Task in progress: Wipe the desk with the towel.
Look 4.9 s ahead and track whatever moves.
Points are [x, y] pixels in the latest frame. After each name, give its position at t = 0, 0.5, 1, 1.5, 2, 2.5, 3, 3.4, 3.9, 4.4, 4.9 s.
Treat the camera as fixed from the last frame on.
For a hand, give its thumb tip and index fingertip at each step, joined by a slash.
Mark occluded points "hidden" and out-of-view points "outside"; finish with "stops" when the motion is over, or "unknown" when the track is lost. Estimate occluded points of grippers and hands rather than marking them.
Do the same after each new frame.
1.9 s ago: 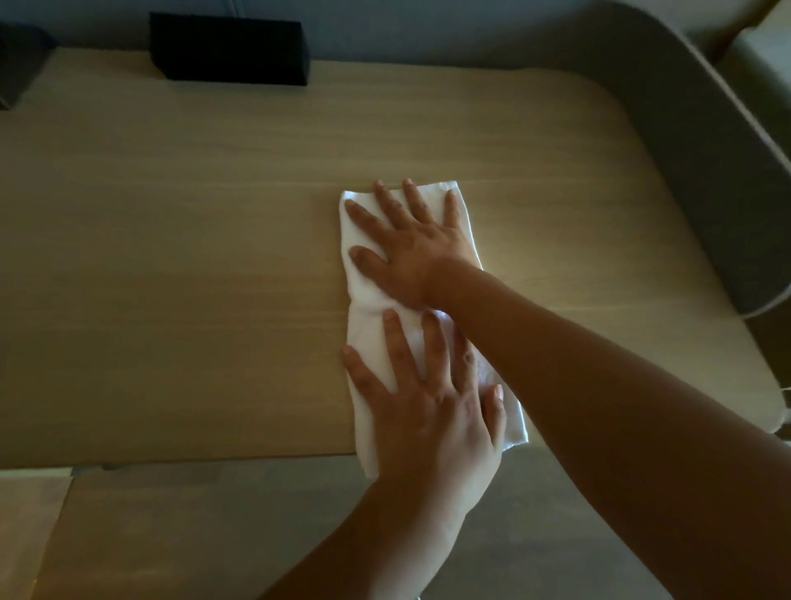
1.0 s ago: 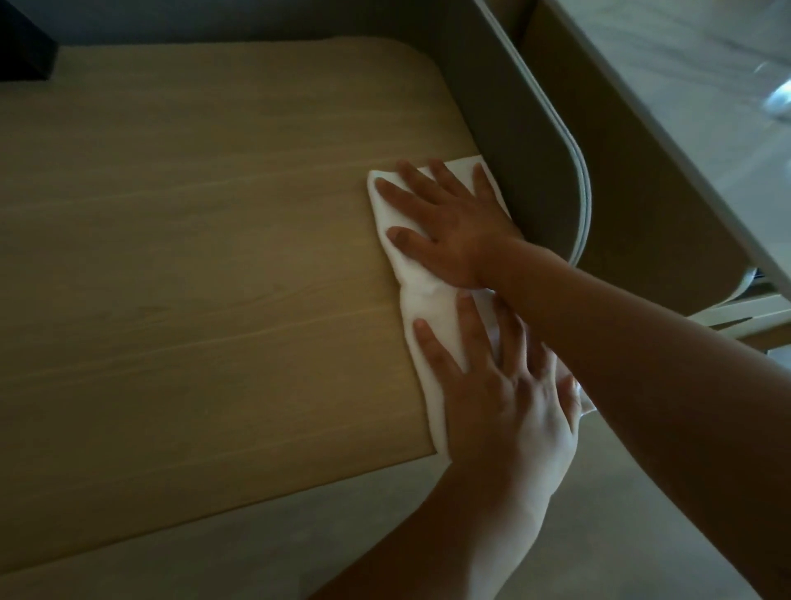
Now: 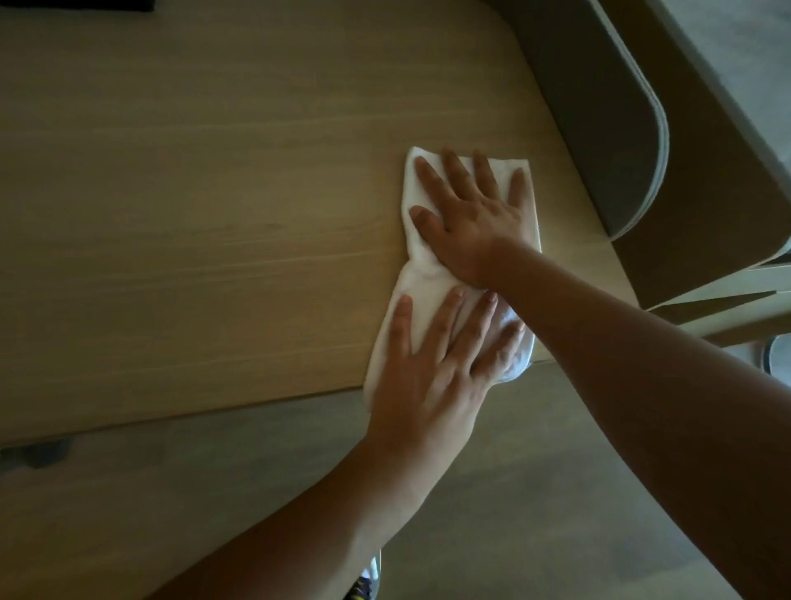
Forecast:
white towel: [462, 270] [295, 283] [38, 306] outside outside outside outside outside outside [120, 175] [230, 100]
left hand: [476, 372]/[508, 315] [296, 385]/[326, 326] [69, 425]/[41, 354] outside outside outside outside outside outside [79, 205]/[102, 148] [212, 111]/[219, 58]
right hand: [417, 206]/[423, 155] [243, 212]/[263, 159] outside outside outside outside outside outside outside [111, 115]/[179, 86] [224, 49]/[273, 32]

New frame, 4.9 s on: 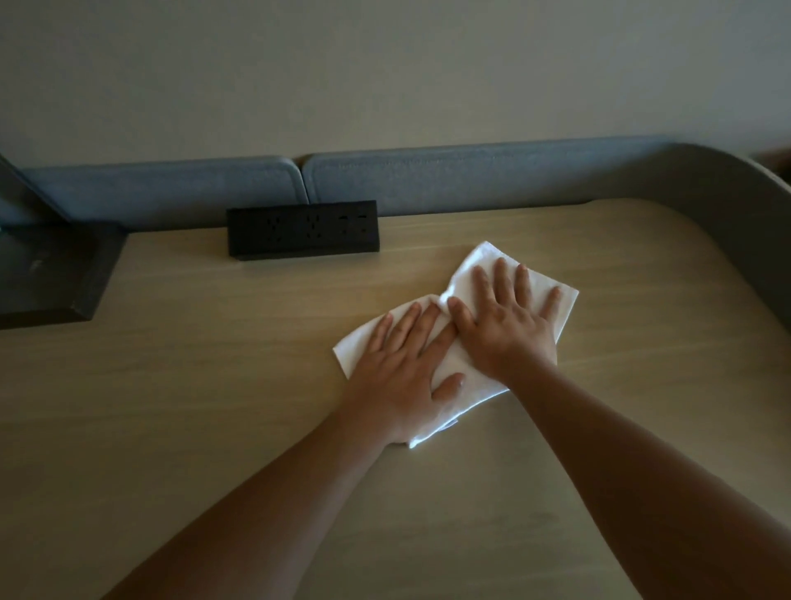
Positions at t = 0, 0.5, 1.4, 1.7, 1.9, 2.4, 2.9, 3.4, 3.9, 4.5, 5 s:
white towel: [457, 343] [488, 277] [496, 255] [485, 254] [485, 252] [543, 242] [622, 250] [683, 334] [754, 497] outside outside
left hand: [460, 374]/[454, 311] [483, 292]/[485, 246] [475, 263]/[477, 228] [476, 250]/[459, 227] [478, 246]/[460, 218] [535, 236]/[521, 208] [629, 243]/[612, 216] [688, 332]/[671, 292] [752, 506]/[724, 436] outside outside
right hand: [454, 297]/[481, 264] [497, 234]/[530, 221] [491, 235]/[502, 217] [481, 239]/[492, 214] [483, 235]/[493, 208] [542, 226]/[549, 203] [631, 242]/[640, 218] [695, 327]/[704, 292] [755, 483]/[771, 427] outside/[768, 590] outside

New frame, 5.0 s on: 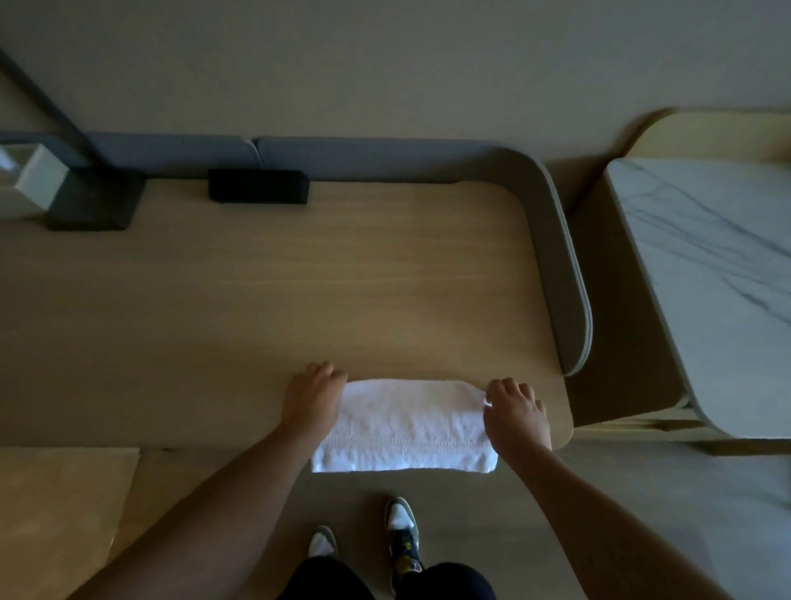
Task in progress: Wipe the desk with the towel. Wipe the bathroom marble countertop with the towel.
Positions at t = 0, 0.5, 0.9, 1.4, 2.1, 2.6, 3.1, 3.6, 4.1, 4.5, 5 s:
white towel: [408, 426] [286, 439] outside outside outside outside outside outside outside outside outside
left hand: [324, 392]/[336, 388] [172, 471]/[174, 442] outside outside outside outside outside outside outside outside outside
right hand: [493, 408]/[488, 395] [359, 375]/[353, 380] [109, 424]/[102, 426] outside outside outside outside outside outside outside outside

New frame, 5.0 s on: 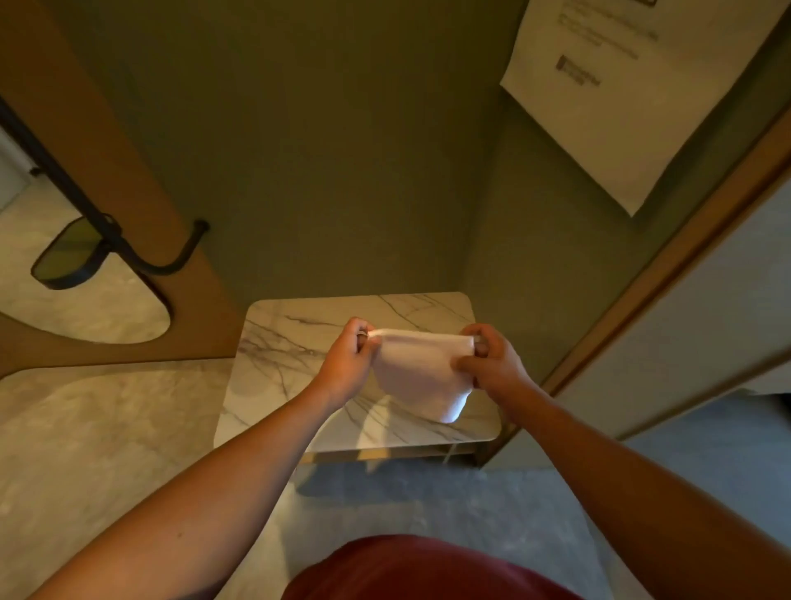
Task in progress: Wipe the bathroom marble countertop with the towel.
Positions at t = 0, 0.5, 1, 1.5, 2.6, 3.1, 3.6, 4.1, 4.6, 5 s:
white towel: [423, 370] [454, 341] [446, 337] [445, 356] [451, 401] [450, 412] [457, 404] [450, 366] [450, 334] [451, 320]
left hand: [376, 335]/[378, 335] [414, 331]/[420, 305] [412, 343]/[422, 311] [420, 370]/[424, 338] [437, 404]/[436, 385] [436, 405]/[437, 389] [420, 409]/[411, 384] [412, 401]/[404, 375] [409, 388]/[403, 364] [410, 388]/[402, 363]
right hand: [455, 363]/[457, 340] [486, 326]/[483, 314] [477, 353]/[475, 309] [470, 377]/[469, 333] [466, 407]/[467, 387] [448, 406]/[452, 385] [434, 402]/[441, 381] [428, 366]/[434, 347] [428, 335]/[436, 319] [429, 321]/[437, 306]

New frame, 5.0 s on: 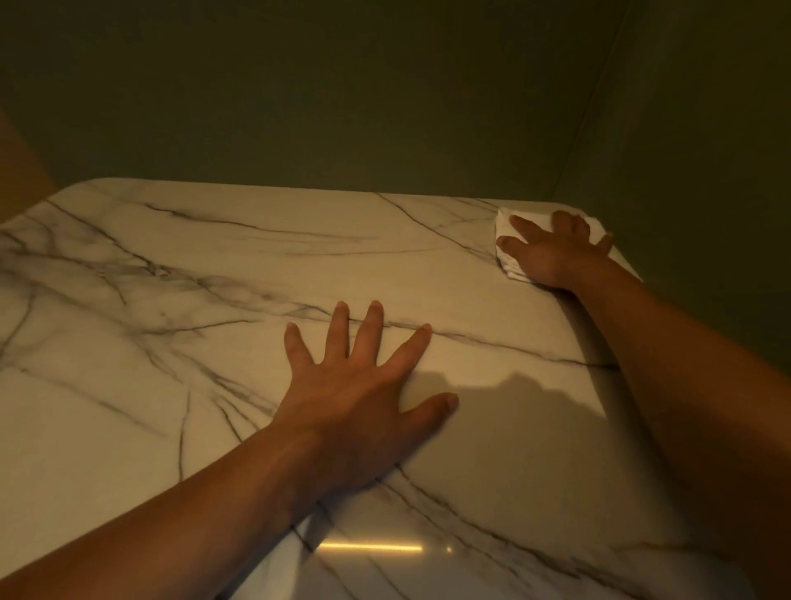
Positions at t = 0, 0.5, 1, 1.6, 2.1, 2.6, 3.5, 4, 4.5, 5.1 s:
white towel: [556, 245] [529, 259] [563, 380] outside [514, 332] [467, 243] [480, 310] [504, 513] [481, 500] [416, 328]
left hand: [450, 398]/[426, 314] [450, 397]/[427, 322] [452, 393]/[426, 321] [450, 394]/[426, 319] [448, 389]/[425, 319] [446, 394]/[426, 315] [430, 351]/[397, 325] [494, 403]/[497, 356] [581, 511]/[533, 401] [477, 325]/[445, 274]
right hand: [499, 240]/[515, 217] [472, 256]/[485, 230] [481, 374]/[492, 317] outside/[502, 466] [454, 319]/[457, 279] [415, 234]/[429, 212] [416, 303]/[429, 265] [405, 521]/[414, 418] [570, 430]/[550, 372] [496, 416]/[517, 320]

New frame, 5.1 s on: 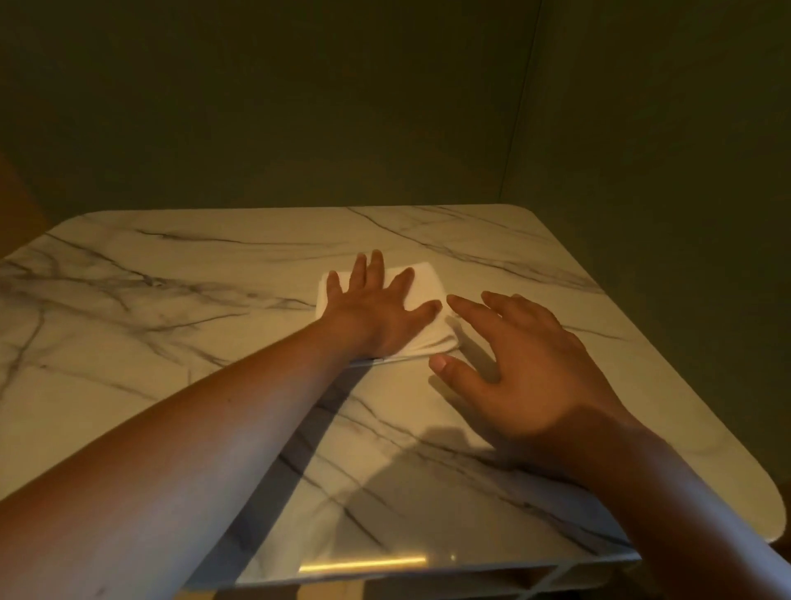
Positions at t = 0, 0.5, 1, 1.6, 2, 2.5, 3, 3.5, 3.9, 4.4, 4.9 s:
white towel: [384, 313] [365, 251] [359, 252] [267, 409] [229, 487] [278, 389] [285, 314] [300, 247] [303, 230] [298, 243] [252, 316]
left hand: [434, 302]/[407, 266] [400, 243]/[378, 226] [396, 249]/[381, 227] [332, 418]/[331, 341] [306, 498]/[307, 388] [275, 353]/[278, 310] [279, 295]/[283, 264] [290, 231]/[292, 213] [292, 215]/[295, 207] [286, 232]/[293, 214] [237, 303]/[249, 272]
right hand: [436, 350]/[454, 284] [420, 336]/[439, 264] [465, 244]/[475, 210] [434, 260]/[433, 221] [367, 281]/[373, 219] [277, 391]/[297, 324] [282, 303]/[292, 271] [301, 237]/[305, 219] [305, 222]/[310, 208] [297, 239]/[306, 216] [249, 316]/[260, 279]

